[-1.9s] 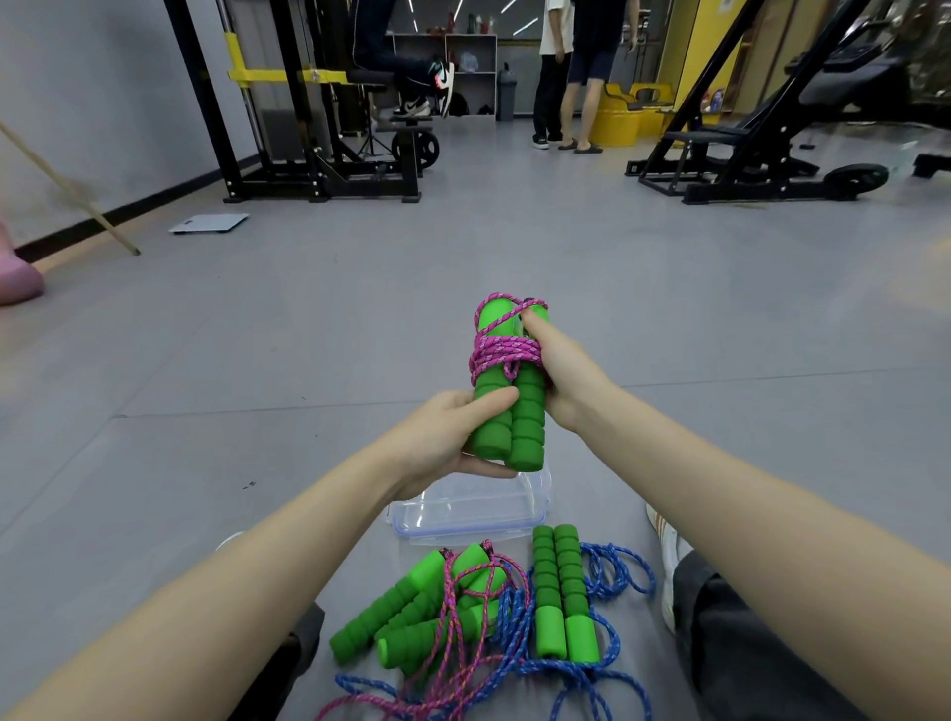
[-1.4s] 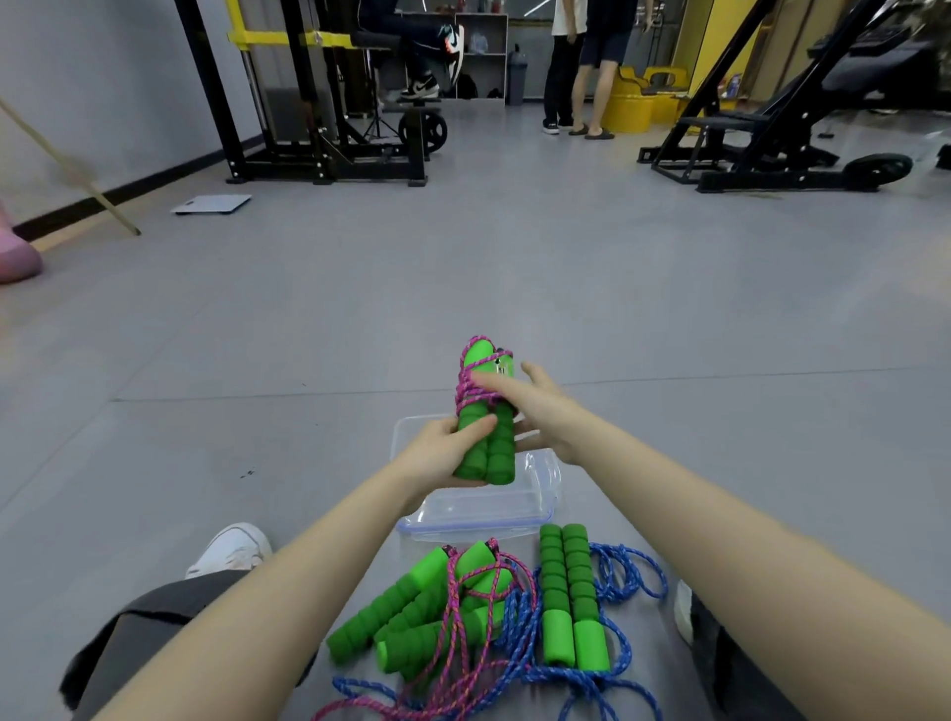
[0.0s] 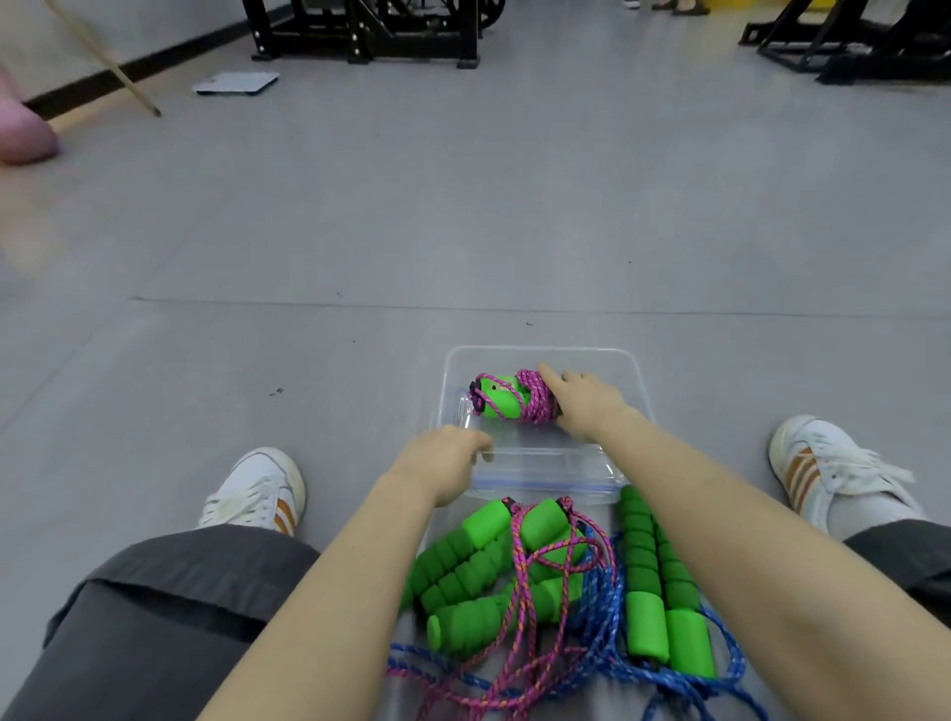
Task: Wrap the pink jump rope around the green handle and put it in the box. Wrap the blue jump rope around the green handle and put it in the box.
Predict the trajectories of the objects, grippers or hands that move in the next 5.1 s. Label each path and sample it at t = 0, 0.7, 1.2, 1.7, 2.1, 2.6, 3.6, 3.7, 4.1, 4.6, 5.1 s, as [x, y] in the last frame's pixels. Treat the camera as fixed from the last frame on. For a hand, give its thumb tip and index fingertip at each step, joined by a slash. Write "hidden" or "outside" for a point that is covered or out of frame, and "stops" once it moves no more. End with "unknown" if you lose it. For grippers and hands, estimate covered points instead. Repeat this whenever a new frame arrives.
pink jump rope with green handles: [536, 397] [539, 400] [586, 441] stops
blue jump rope with green handles: [658, 586] [658, 586] [663, 581] [692, 534] [650, 371] [498, 279] [362, 233] [479, 140] [546, 151] [415, 214] [732, 153]
left hand: [461, 449]/[488, 446] [476, 452]/[493, 426] [519, 468]/[537, 424] [588, 473]/[572, 421] [705, 329]/[703, 337] [624, 208]/[674, 277] [442, 205]/[438, 212] [568, 119]/[577, 130] [690, 149]/[652, 160] [491, 209]/[484, 214] [830, 85]/[812, 102]
right hand: [558, 411]/[542, 358] [568, 406]/[548, 354] [659, 526]/[670, 506] [643, 538]/[695, 483] [610, 449]/[690, 317] [711, 434]/[704, 455] [892, 168]/[905, 230] [812, 165]/[865, 206] [780, 230]/[748, 211] [834, 446]/[833, 462] [599, 350]/[606, 207]

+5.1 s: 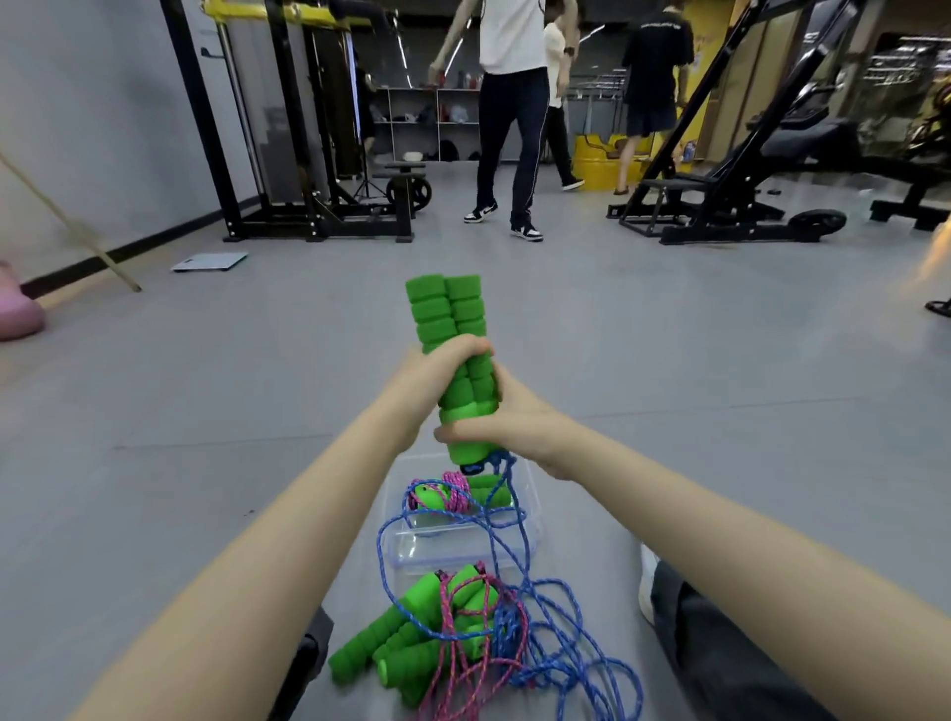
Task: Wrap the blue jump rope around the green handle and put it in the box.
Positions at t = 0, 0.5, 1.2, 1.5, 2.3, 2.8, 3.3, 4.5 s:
blue jump rope with green handles: [461, 372] [515, 406] [460, 445] [469, 402] [508, 469] [499, 420] [531, 482] [544, 455]
left hand: [497, 345]/[498, 347] [504, 460]/[495, 311] [443, 455]/[442, 424] [452, 427]/[442, 403] [468, 456]/[484, 427] [441, 426]/[458, 405] [484, 441]/[506, 429] [498, 443]/[513, 412]
right hand: [434, 440]/[441, 381] [515, 460]/[519, 420] [515, 429]/[494, 416] [532, 400]/[515, 413] [545, 433]/[534, 426] [539, 484]/[543, 484] [550, 434]/[543, 434] [570, 470]/[558, 468]

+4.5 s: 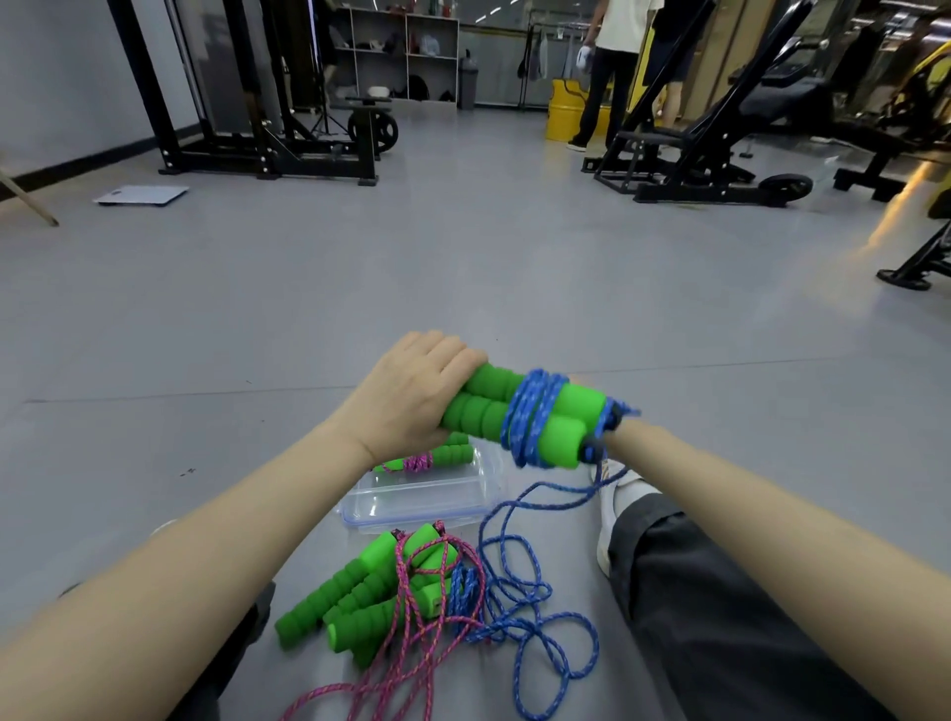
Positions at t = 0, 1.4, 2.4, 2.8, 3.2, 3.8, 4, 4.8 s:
blue jump rope with green handles: [508, 412] [616, 336] [598, 433] [553, 331] [547, 359] [566, 372] stops
left hand: [457, 398]/[476, 364] [520, 354]/[544, 319] [544, 416]/[574, 374] [560, 383]/[554, 379] [553, 400]/[542, 362] [584, 404]/[578, 382] stops
right hand: [536, 427]/[523, 425] [609, 417]/[615, 437] [603, 376]/[591, 391] [591, 392]/[581, 408] [603, 345]/[608, 379] [618, 331]/[593, 308] [623, 322]/[609, 299] [614, 326]/[598, 325]

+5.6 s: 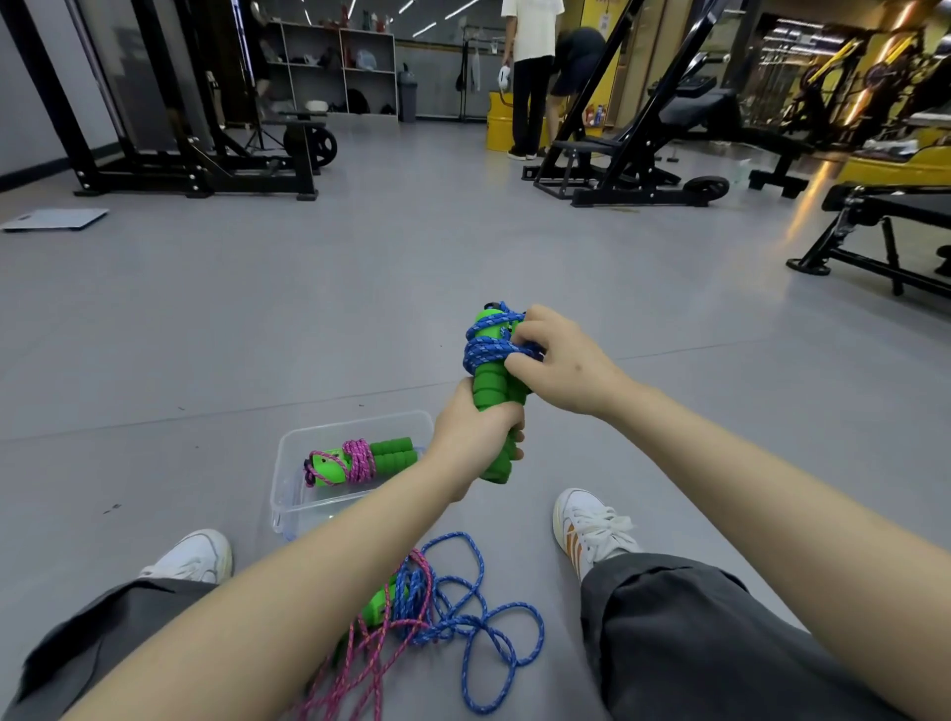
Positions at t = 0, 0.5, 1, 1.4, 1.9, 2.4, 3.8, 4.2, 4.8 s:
blue jump rope with green handles: [498, 387] [503, 402] [493, 392] [474, 376] [450, 376] [433, 388] [353, 464] [362, 481] [373, 492]
left hand: [513, 413]/[506, 394] [518, 432]/[520, 415] [511, 418]/[514, 408] [507, 399]/[494, 380] [471, 404]/[459, 388] [416, 415]/[404, 393] [324, 470]/[325, 458] [332, 489]/[332, 457] [325, 512]/[347, 468]
right hand: [514, 353]/[527, 369] [505, 379]/[538, 387] [503, 368]/[517, 344] [485, 368]/[489, 374] [491, 371]/[494, 365] [483, 358]/[472, 345] [382, 449]/[389, 428] [404, 467]/[409, 457] [398, 463]/[404, 475]

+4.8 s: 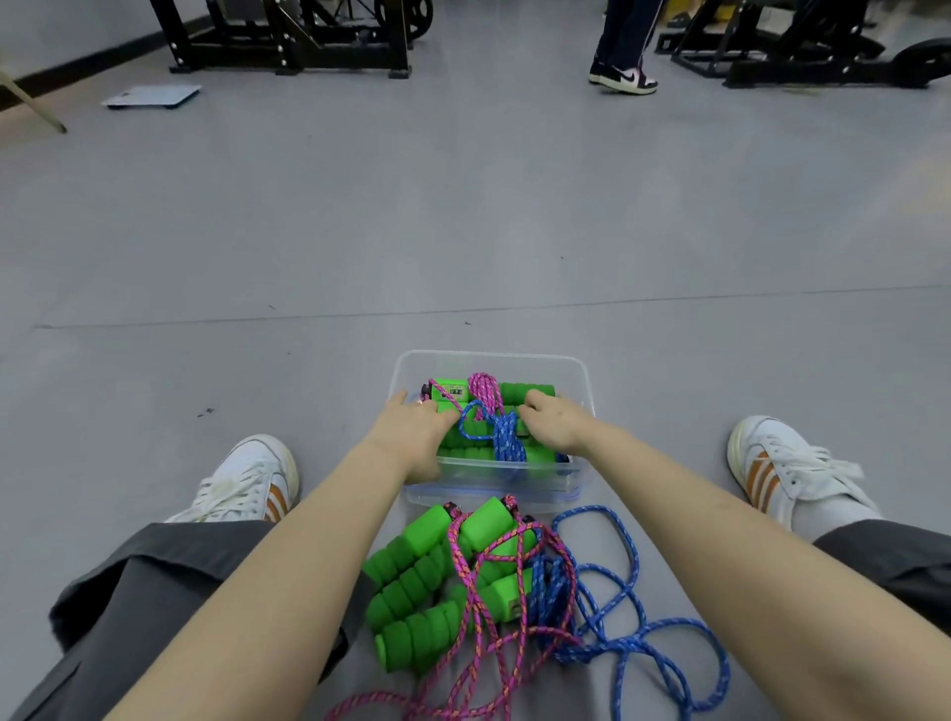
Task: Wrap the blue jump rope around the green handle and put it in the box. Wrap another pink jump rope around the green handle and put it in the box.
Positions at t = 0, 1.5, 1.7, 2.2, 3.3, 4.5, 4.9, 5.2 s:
blue jump rope with green handles: [492, 437] [501, 461] stops
pink jump rope with green handles: [423, 557] [424, 562] [418, 558] [433, 547] [527, 215] [597, 252] [597, 257] [608, 219]
left hand: [436, 456]/[460, 403] [446, 558]/[418, 544] [426, 580]/[391, 542] [446, 587]/[420, 523] [554, 212]/[627, 148] [627, 295]/[648, 172] [584, 271]/[579, 209] [596, 226]/[577, 182]
right hand: [525, 405]/[530, 419] [563, 561]/[553, 561] [543, 525]/[537, 517] [547, 506]/[591, 545] [665, 309]/[638, 255] [757, 262]/[722, 196] [806, 290]/[757, 249] [720, 324]/[696, 337]

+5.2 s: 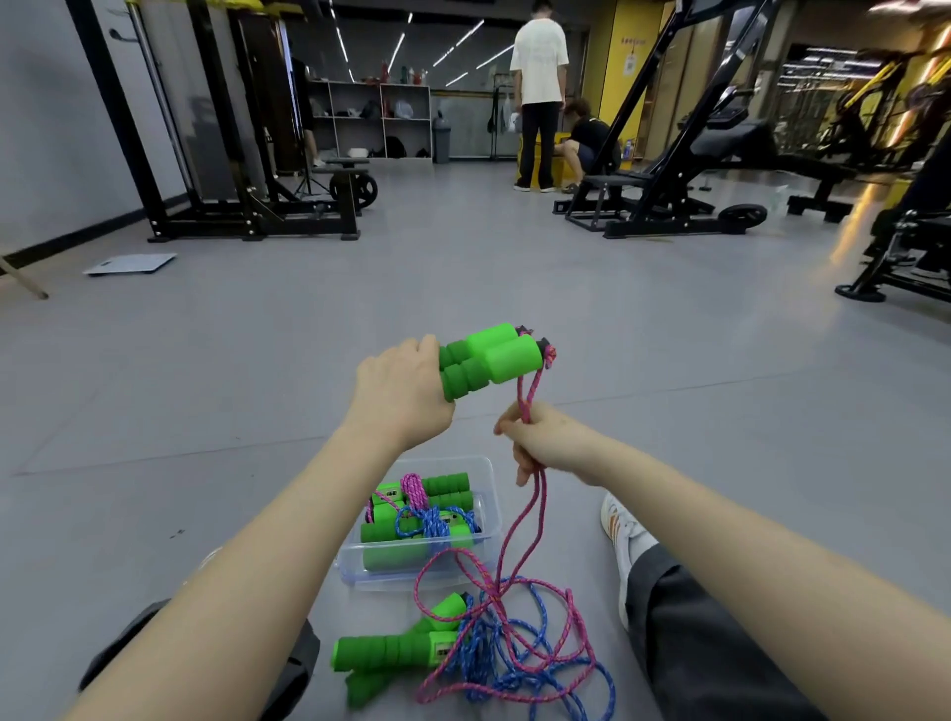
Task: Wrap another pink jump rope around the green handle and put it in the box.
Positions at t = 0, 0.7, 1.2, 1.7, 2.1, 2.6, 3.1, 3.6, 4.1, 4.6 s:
pink jump rope with green handles: [461, 370] [468, 414] [437, 310] [420, 361] [401, 360] [385, 410] [483, 426] [410, 422] [508, 453] [397, 419]
left hand: [441, 380]/[431, 359] [429, 402]/[447, 384] [431, 343]/[424, 338] [393, 374]/[391, 345] [408, 401]/[422, 389] [362, 416]/[368, 393] [463, 416]/[480, 382] [382, 422]/[393, 406] [478, 440]/[496, 411] [350, 459]/[369, 431]
right hand: [512, 425]/[502, 432] [515, 366]/[502, 364] [518, 403]/[511, 424] [483, 392]/[488, 421] [558, 378]/[563, 410] [475, 418]/[478, 438] [517, 424]/[498, 409] [491, 438]/[470, 460] [511, 437]/[507, 423] [476, 478]/[459, 492]

